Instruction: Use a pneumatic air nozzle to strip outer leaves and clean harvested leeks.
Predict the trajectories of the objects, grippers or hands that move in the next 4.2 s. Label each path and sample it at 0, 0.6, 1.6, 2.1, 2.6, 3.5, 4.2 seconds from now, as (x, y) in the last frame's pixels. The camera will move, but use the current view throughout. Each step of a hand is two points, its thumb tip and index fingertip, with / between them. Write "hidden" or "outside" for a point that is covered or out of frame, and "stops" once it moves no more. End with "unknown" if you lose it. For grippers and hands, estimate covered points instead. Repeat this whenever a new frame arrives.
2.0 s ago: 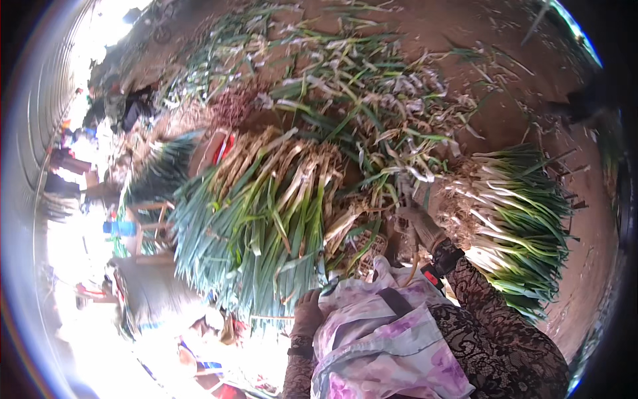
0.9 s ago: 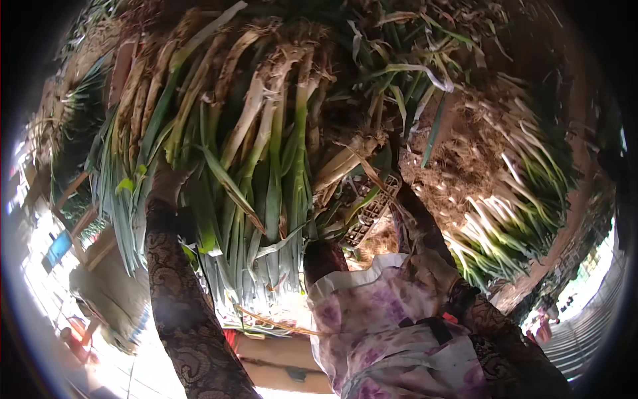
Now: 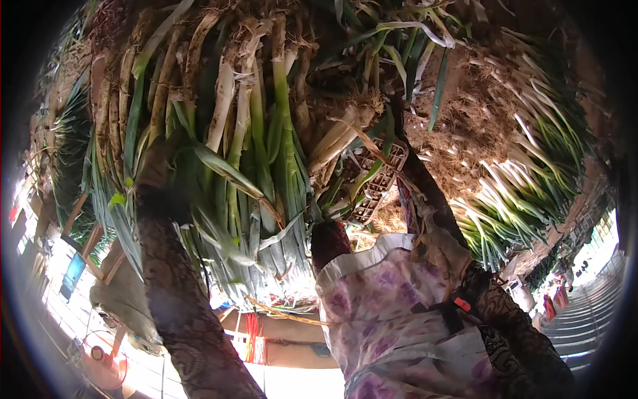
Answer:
air nozzle with orange hose: (416, 204) (306, 203) (252, 210) (276, 237) (288, 229) (278, 223) (260, 236)
leek: (159, 115) (193, 188) (237, 259) (240, 278) (270, 271) (263, 247) (263, 247)
thick leek: hidden (156, 234) (156, 234) (156, 234) (156, 234) (180, 205) (189, 227)
left hand: (171, 139)/(165, 134) (223, 219)/(200, 226) (267, 292)/(240, 273) (257, 312)/(263, 285) (292, 323)/(282, 293) (194, 219)/(175, 194) (223, 236)/(217, 212)
right hand: (423, 240)/(419, 239) (329, 267)/(321, 205) (287, 260)/(293, 225) (307, 279)/(312, 241) (316, 282)/(301, 233) (306, 267)/(299, 224) (295, 292)/(287, 260)

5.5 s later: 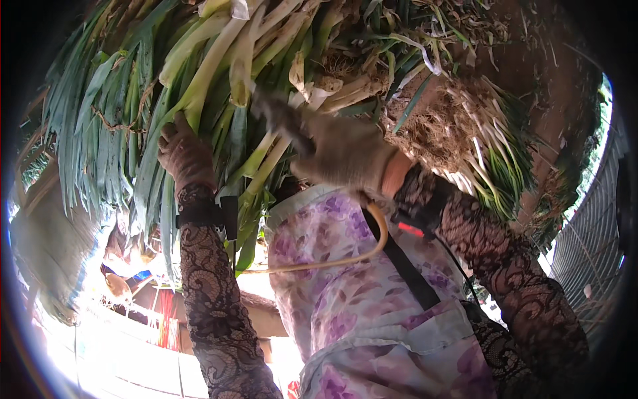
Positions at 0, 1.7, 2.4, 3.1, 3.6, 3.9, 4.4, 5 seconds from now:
air nozzle with orange hose: (279, 118) (369, 117) (348, 143) (392, 102) hidden hidden hidden hidden
leek: (267, 165) (267, 165) (288, 129) (314, 141) (353, 178) (380, 212) (405, 226) (396, 240)
thick leek: (202, 80) (277, 126) (276, 112) (288, 120) (346, 161) (368, 191) (371, 197) (351, 205)
peeled pale leek leaf: hidden (211, 106) (209, 101) (213, 98) (252, 110) (270, 136) (289, 123) (292, 95)
left hand: (202, 133)/(181, 113) (268, 174)/(255, 161) (262, 167)/(249, 150) (276, 182)/(266, 167) (307, 234)/(300, 197) (332, 269)/(329, 226) (335, 286)/(331, 256) (330, 299)/(325, 270)
right hand: (303, 153)/(301, 124) (363, 164)/(364, 142) (357, 197)/(359, 165) (370, 137)/(393, 101) (376, 123)/(377, 79) (397, 104)/(396, 95) (433, 73)/(434, 23) outside

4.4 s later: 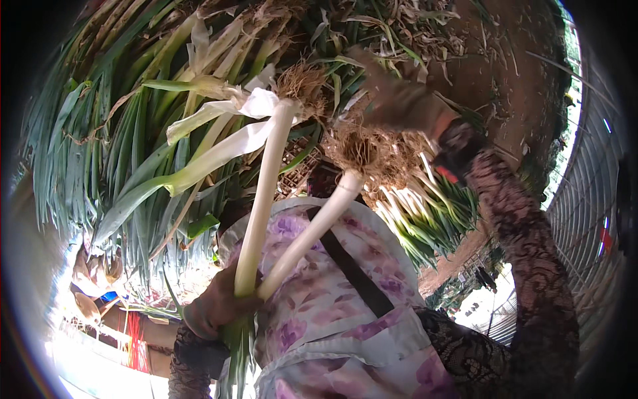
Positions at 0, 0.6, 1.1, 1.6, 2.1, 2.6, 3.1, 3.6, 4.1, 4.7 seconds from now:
leek: (304, 242) (301, 256) (282, 220) (300, 232) (320, 229) (346, 259) (319, 227) (299, 192) (404, 176) (509, 199)
thick leek: (258, 219) (246, 227) (249, 204) (258, 206) (278, 204) (297, 210) (273, 191) (252, 172) (395, 154) (516, 187)
peeled pale leek leaf: (214, 158) (217, 128) stops
left hand: (261, 302)/(257, 276) (259, 314)/(253, 289) (257, 279)/(253, 257) (265, 289)/(261, 269) (284, 292)/(276, 268) (292, 307)/(290, 277) (273, 292)/(270, 261) (262, 271)/(258, 239) (262, 227)/(259, 172) (269, 202)/(268, 179)
right hand: (340, 95)/(339, 46) outside (298, 130)/(296, 115) (420, 64)/(416, 47) (346, 153)/(340, 119) (410, 79)/(418, 67) (352, 141)/(356, 130) (361, 143)/(358, 128) (489, 147)/(481, 138) (550, 216)/(548, 209)

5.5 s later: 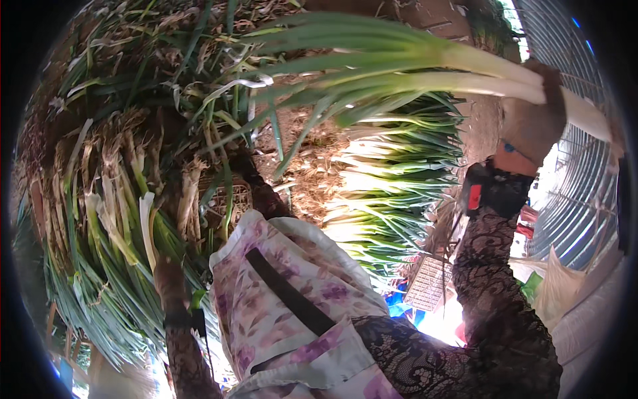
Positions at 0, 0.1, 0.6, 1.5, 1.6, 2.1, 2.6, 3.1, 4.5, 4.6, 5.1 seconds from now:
air nozzle with orange hose: hidden hidden hidden hidden hidden hidden hidden (206, 156) (172, 254) (171, 261) (153, 236)
leek: (454, 83) (480, 74) (380, 67) hidden hidden hidden hidden hidden hidden hidden hidden
thick leek: (464, 57) (490, 53) (391, 53) hidden hidden hidden hidden hidden hidden hidden hidden
slender leek: hidden hidden hidden hidden hidden hidden (121, 211) (121, 211) (123, 235) (122, 237) (122, 240)
peeled pale leek leaf: (147, 229) (147, 229) (147, 229) (146, 230) (146, 236) (85, 212) hidden hidden hidden hidden hidden
left hand: (173, 256)/(171, 254) (171, 272)/(168, 271) (191, 281)/(189, 278) (170, 259)/(151, 255) (160, 268)/(138, 268) (90, 211)/(79, 204) (141, 239)/(131, 231) (267, 336)/(272, 327) (141, 264)/(128, 256) (143, 267)/(129, 258) (144, 258)/(131, 253)
right hand: (544, 76)/(536, 67) (561, 78)/(554, 67) (421, 96)/(438, 84) (257, 206)/(261, 203) (242, 216)/(247, 213) (257, 231)/(260, 232) (241, 222)/(246, 228) (213, 134)/(209, 158) (187, 268)/(179, 241) (188, 275)/(181, 248) (165, 257)/(163, 234)

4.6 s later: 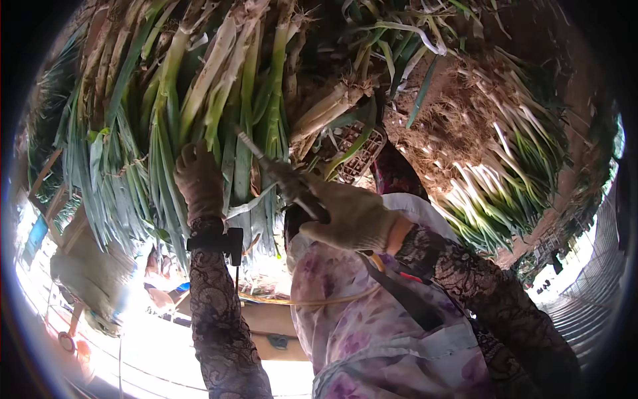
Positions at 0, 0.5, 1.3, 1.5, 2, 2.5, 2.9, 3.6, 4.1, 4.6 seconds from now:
air nozzle with orange hose: (289, 182) (280, 133) (313, 102) (309, 114) (353, 138) (330, 147) (278, 137) (261, 146) (245, 115) (235, 109)
slender leek: (218, 106) (219, 111) (245, 144) (248, 153) (288, 167) (262, 135) stops
leek: (168, 78) (168, 78) (168, 78) (168, 78) (168, 78) (172, 85) (196, 97) (208, 124) (210, 145) (215, 152)
left hand: (214, 152)/(202, 133) (224, 143)/(209, 128) (253, 200)/(257, 182) (258, 210)/(263, 195) (279, 213)/(272, 202) (173, 112)/(155, 107) (211, 127)/(185, 115) (229, 168)/(206, 147) (239, 197)/(220, 181) (244, 211)/(219, 199)
right hand: (312, 217)/(311, 171) (289, 174)/(293, 137) (318, 151)/(327, 109) (321, 158)/(324, 114) (348, 179)/(356, 158) (334, 201)/(337, 175) (286, 195)/(301, 166) (280, 211)/(282, 167) (262, 166)/(279, 132) (250, 166)/(278, 150)

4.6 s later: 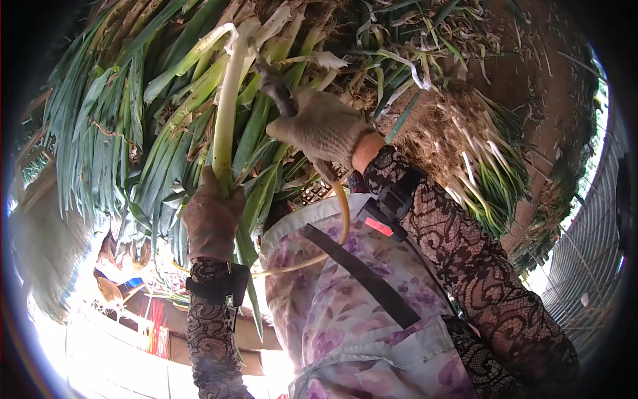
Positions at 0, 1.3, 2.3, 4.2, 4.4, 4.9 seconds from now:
air nozzle with orange hose: (272, 83) (290, 130) (276, 150) (378, 94) (381, 125) (388, 140)
leek: (225, 125) (305, 130) (305, 130) (305, 130) (305, 130) (324, 117)
leek: (201, 92) (194, 94) (224, 115) (285, 126) (297, 127) (317, 108)
left hand: (239, 190)/(214, 175) (167, 105)/(159, 97) (211, 149)/(195, 138) (271, 185)/(266, 174) (281, 175)/(274, 155) (288, 151)/(277, 133)
right hand: (274, 136)/(296, 130) (310, 173)/(304, 141) (286, 205)/(293, 191) (353, 126)/(355, 119) (365, 143)/(367, 146) (370, 157)/(369, 161)

